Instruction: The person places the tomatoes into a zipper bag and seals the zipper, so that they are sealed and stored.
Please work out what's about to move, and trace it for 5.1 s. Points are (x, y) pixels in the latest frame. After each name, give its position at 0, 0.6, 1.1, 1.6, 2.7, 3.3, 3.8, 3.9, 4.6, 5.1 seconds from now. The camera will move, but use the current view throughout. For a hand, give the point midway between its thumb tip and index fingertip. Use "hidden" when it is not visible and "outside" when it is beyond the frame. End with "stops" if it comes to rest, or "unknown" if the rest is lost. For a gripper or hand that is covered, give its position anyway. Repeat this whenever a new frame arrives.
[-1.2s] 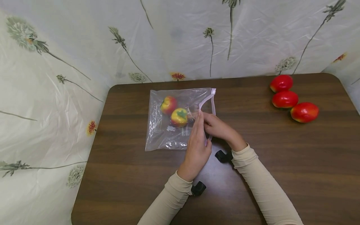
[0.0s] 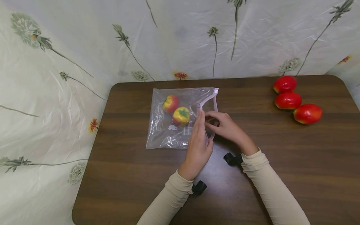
red tomato with yellow top: (308, 114) (308, 114) (308, 114) (308, 114) (308, 114) (315, 116) (315, 116) (315, 116) (310, 113) (306, 112)
right hand: (209, 121) (220, 122) (237, 121) (252, 118) (314, 106) (322, 110) (321, 111) (321, 111) (316, 108) (312, 109)

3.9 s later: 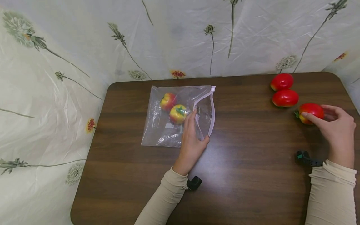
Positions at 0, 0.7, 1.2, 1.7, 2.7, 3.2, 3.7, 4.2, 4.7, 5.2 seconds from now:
red tomato with yellow top: (311, 114) (306, 111) (303, 109) (297, 107) (273, 106) (258, 106) (242, 104) (224, 106) (212, 105) (206, 105)
right hand: (318, 108) (312, 106) (308, 106) (303, 104) (278, 105) (263, 104) (247, 103) (230, 105) (218, 104) (212, 105)

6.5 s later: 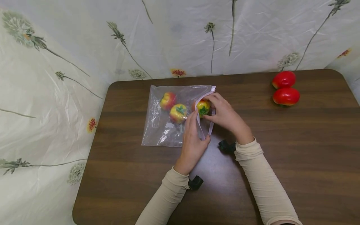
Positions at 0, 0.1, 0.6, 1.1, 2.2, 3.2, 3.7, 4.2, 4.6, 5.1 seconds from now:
red tomato with yellow top: (202, 108) (202, 108) (197, 108) (190, 109) (183, 105) (180, 100) (181, 99) (180, 98) (180, 100) (183, 103)
right hand: (209, 109) (211, 109) (210, 110) (205, 115) (204, 117) (202, 118) (201, 117) (196, 114) (198, 115) (201, 115)

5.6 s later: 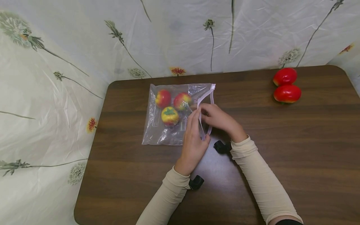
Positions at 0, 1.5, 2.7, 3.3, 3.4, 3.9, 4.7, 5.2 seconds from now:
right hand: (203, 112) (218, 109) (253, 104) (280, 90) (284, 89) (294, 88) (294, 91) (292, 91)

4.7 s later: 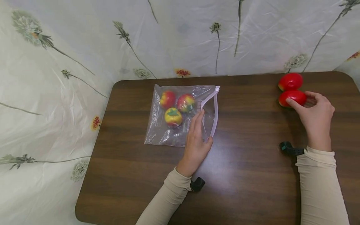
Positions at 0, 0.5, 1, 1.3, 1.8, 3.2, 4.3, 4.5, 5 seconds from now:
red oval tomato: (292, 99) (290, 99) (279, 100) (273, 101) (258, 103) (225, 111) (208, 112) (206, 112) (202, 114)
right hand: (300, 96) (297, 96) (287, 97) (281, 97) (266, 101) (233, 110) (215, 111) (212, 112) (210, 112)

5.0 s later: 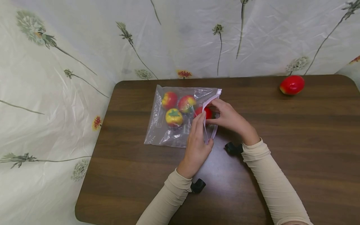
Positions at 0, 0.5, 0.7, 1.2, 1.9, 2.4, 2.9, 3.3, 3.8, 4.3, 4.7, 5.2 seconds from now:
red oval tomato: (203, 115) (201, 115) (200, 116) (190, 120) (183, 123) stops
right hand: (211, 113) (212, 115) (211, 116) (209, 119) (210, 122) (211, 123) (210, 124) (209, 122) (210, 122) (213, 120) (219, 116) (236, 104)

